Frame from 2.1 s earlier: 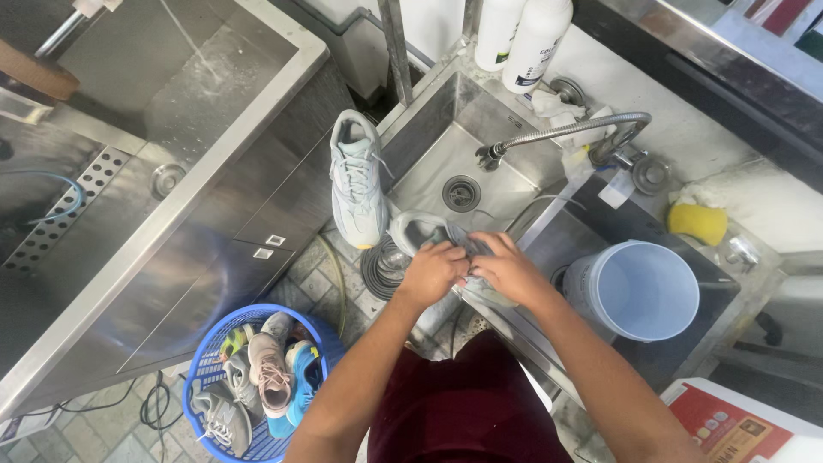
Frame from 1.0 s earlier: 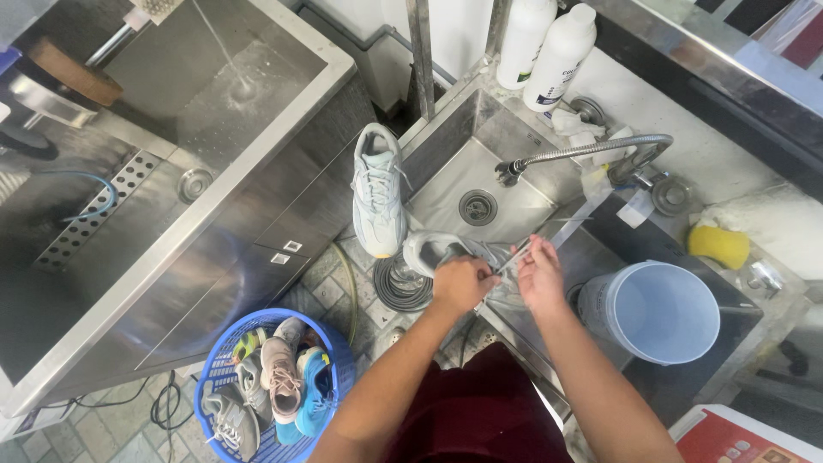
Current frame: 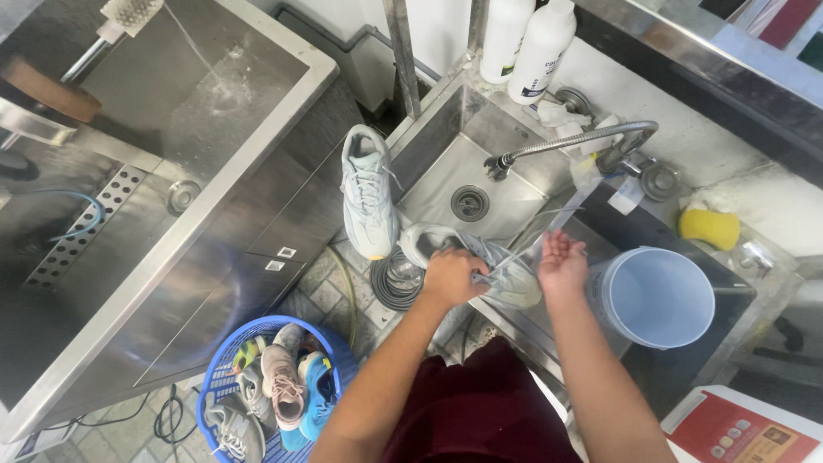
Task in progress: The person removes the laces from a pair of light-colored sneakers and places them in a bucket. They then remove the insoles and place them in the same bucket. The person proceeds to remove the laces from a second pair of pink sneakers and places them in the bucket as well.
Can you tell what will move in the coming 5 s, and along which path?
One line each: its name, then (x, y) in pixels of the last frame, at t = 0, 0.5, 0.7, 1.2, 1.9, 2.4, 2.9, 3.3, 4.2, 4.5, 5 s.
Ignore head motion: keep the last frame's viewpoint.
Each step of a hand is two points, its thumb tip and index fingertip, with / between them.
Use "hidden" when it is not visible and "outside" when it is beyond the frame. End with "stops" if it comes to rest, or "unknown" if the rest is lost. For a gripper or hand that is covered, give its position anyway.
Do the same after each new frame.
light grey-blue sneaker: (471, 264) (469, 265) (466, 265) (467, 264) (464, 266) (470, 271) (476, 259) (478, 250) (474, 252) (473, 252) (498, 250)
grey shoelace: (517, 257) (508, 253) (495, 264) (499, 265) (497, 265) (509, 269) (500, 272) (494, 275) (444, 267) (484, 261) (486, 286)
left hand: (484, 291)/(483, 276) (489, 293)/(484, 279) (489, 292)/(480, 279) (489, 293)/(476, 281) (494, 280)/(479, 272) (517, 302)/(508, 297) (506, 294)/(512, 300) (473, 307)/(482, 297) (387, 256)/(372, 250) (485, 268)/(480, 257) (465, 331)/(464, 320)
right hand: (584, 244)/(572, 242) (519, 252)/(524, 235) (501, 277)/(494, 272) (506, 276)/(509, 270) (489, 294)/(495, 253) (505, 285)/(502, 252) (499, 263)/(504, 237) (505, 257)/(510, 231) (490, 260)/(507, 238) (490, 264)/(505, 242) (517, 255)/(526, 237)

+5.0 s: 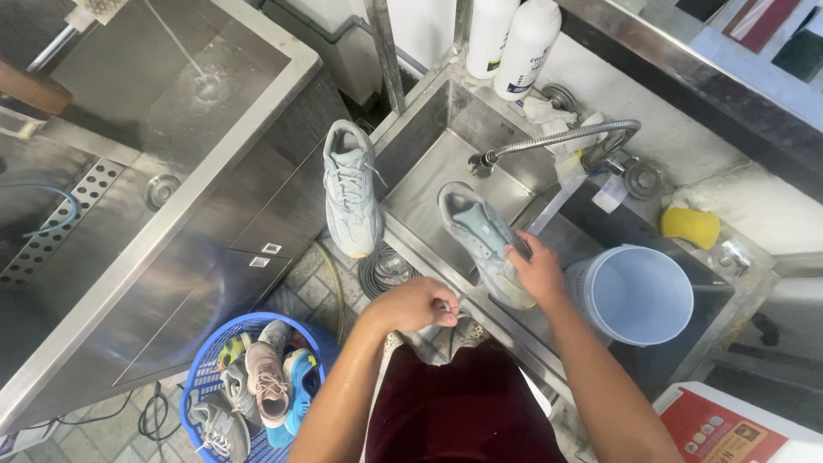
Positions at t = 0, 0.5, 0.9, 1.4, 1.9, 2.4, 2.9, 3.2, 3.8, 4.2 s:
light grey-blue sneaker: (487, 244) (468, 254) (475, 261) (471, 260) (468, 256) (470, 253) (473, 262) (472, 262) (467, 266) (463, 267)
grey shoelace: (476, 280) (472, 254) (486, 262) (485, 262) (485, 258) (485, 255) (488, 266) (484, 279) (496, 293) (491, 295)
left hand: (454, 326)/(453, 315) (432, 245)/(430, 218) (464, 284)/(457, 263) (466, 286)/(461, 267) (463, 277)/(460, 256) (467, 275)/(462, 254) (464, 275)/(461, 253) (465, 273)/(460, 251) (461, 279)/(459, 255) (461, 280)/(457, 257)
right hand: (506, 249)/(516, 232) (494, 271)/(500, 247) (508, 277)/(510, 274) (493, 289)/(494, 276) (497, 297)/(497, 293) (476, 299)/(488, 296) (479, 309)/(484, 307) (468, 313)/(481, 305) (507, 339)/(496, 340) (514, 322)/(500, 330)

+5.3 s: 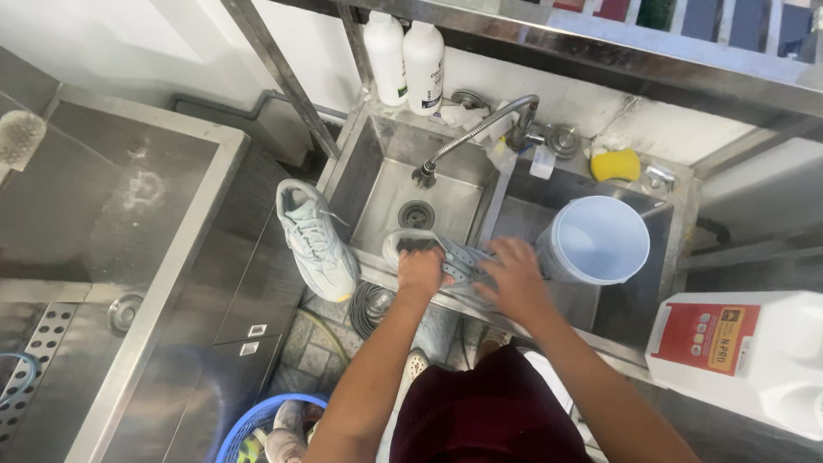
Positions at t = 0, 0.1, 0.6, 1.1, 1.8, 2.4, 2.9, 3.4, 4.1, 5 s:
grey shoelace: (471, 261) (468, 262) (475, 266) (499, 262) (487, 263) (465, 281) (488, 264) (498, 272) (622, 214) (510, 239)
left hand: (451, 282)/(442, 264) (452, 279)/(442, 261) (452, 281)/(441, 260) (453, 282)/(443, 262) (452, 284)/(441, 263) (454, 277)/(440, 258) (453, 279)/(440, 261) (453, 281)/(441, 260) (435, 286)/(428, 265) (435, 286)/(427, 267)
right hand: (477, 288)/(481, 265) (470, 298)/(475, 285) (478, 294)/(477, 284) (558, 228)/(556, 223) (481, 285)/(486, 289) (440, 343)/(445, 343) (477, 265)/(485, 265) (484, 268)/(482, 273) outside/(819, 121) (496, 262)/(497, 250)

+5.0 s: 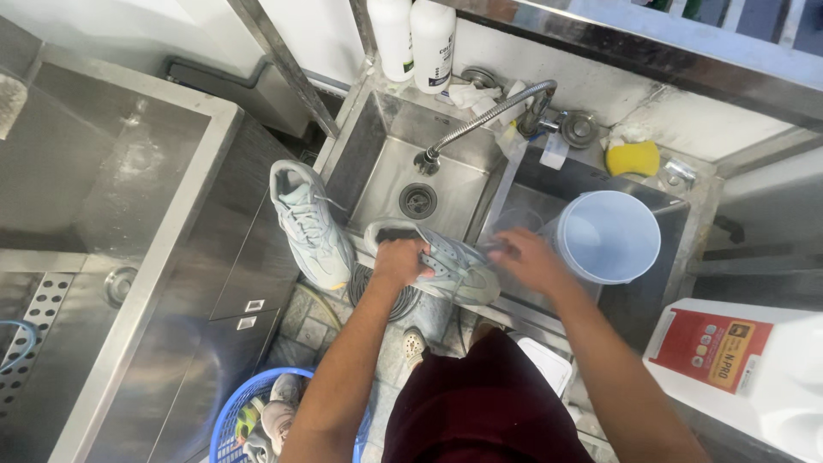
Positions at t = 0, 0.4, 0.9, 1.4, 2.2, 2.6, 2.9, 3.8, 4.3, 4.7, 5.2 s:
light grey-blue sneaker: (436, 262) (432, 266) (433, 265) (436, 268) (441, 279) (437, 275) (436, 267) (432, 278) (438, 263) (428, 261) (427, 254)
grey shoelace: (512, 231) (529, 245) (581, 229) stops
grey insole with green heel: hidden hidden hidden hidden hidden hidden hidden hidden (426, 216) (396, 194) (275, 130)
left hand: (431, 276)/(424, 256) (428, 280)/(422, 259) (435, 256)/(411, 249) (441, 298)/(437, 296) (428, 265)/(423, 268) (456, 264)/(419, 248) (452, 265)/(415, 250) (425, 265)/(407, 250) (437, 225)/(422, 213) (388, 185)/(385, 183) (226, 128)/(227, 125)
right hand: (495, 257)/(497, 244) (550, 232)/(559, 225) (594, 249)/(620, 227) (452, 272)/(450, 239) (452, 265)/(451, 237) (461, 265)/(464, 243) (458, 263)/(469, 239) (446, 267)/(442, 241) (457, 237)/(450, 219) (440, 225)/(424, 210) (442, 216)/(427, 230)

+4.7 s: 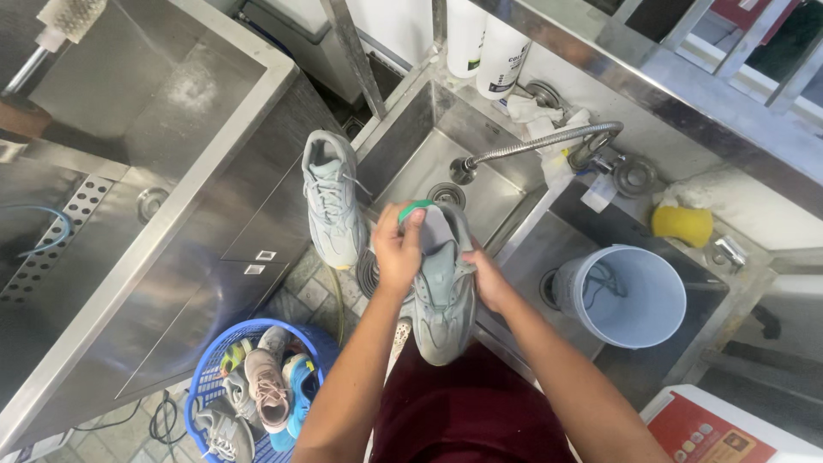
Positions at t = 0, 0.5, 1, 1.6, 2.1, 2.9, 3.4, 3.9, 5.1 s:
light grey-blue sneaker: (442, 286) (443, 273) (470, 231) (476, 222) stops
light grey-blue sneaker: (334, 201) (334, 201) (334, 201) (334, 201) (334, 201) (365, 236) (409, 269) (398, 283) (408, 292)
grey insole with green heel: (428, 224) (323, 143) (366, 210) (413, 223) (682, 299) (662, 347) (608, 331) stops
grey shoelace: (333, 193) (333, 193) (333, 193) (333, 193) (333, 193) (333, 193) (333, 193) (378, 283) (392, 284)
left hand: (422, 211)/(419, 206) (274, 128)/(276, 123) (291, 202)/(292, 196) (347, 230)/(345, 221) (416, 228)/(400, 208) (372, 251)/(357, 201) (415, 295)/(390, 249) (398, 289)/(372, 261) (401, 276)/(392, 272)
right hand: (464, 255)/(452, 232) (468, 240)/(449, 248) (503, 202)/(494, 203) (537, 211)/(493, 213) (756, 345)/(773, 337) (711, 417)/(735, 409) (445, 277)/(461, 240) (392, 277)/(391, 265) (398, 256)/(398, 251)

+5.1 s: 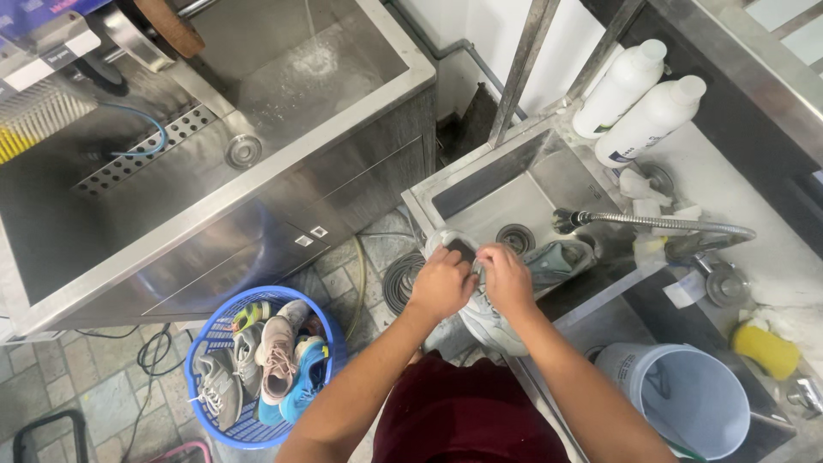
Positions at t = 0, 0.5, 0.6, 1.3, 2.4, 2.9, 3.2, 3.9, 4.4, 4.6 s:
light grey-blue sneaker: (481, 296) (476, 293) (478, 287) (488, 279) (488, 291) (486, 286) (480, 287) (483, 277) (509, 277) (499, 277)
grey shoelace: (478, 280) (477, 257) (475, 254) (463, 259) (496, 251) (514, 250) (498, 268) (492, 266) (476, 256) (472, 268)
left hand: (478, 279)/(469, 272) (474, 263)/(471, 262) (468, 260)/(470, 256) (450, 275)/(448, 271) (496, 227)/(496, 229) (489, 265)/(480, 258) (485, 265)/(480, 264) (469, 263)/(474, 269) (414, 277)/(435, 283) (428, 267)/(432, 281)
right hand: (483, 259)/(485, 254) (476, 268)/(485, 262) (476, 265)/(481, 258) (481, 253)/(481, 253) (474, 263)/(477, 252) (540, 224)/(535, 224) (492, 278)/(512, 257) (488, 287)/(498, 260) (517, 282)/(522, 262) (511, 282)/(516, 266)

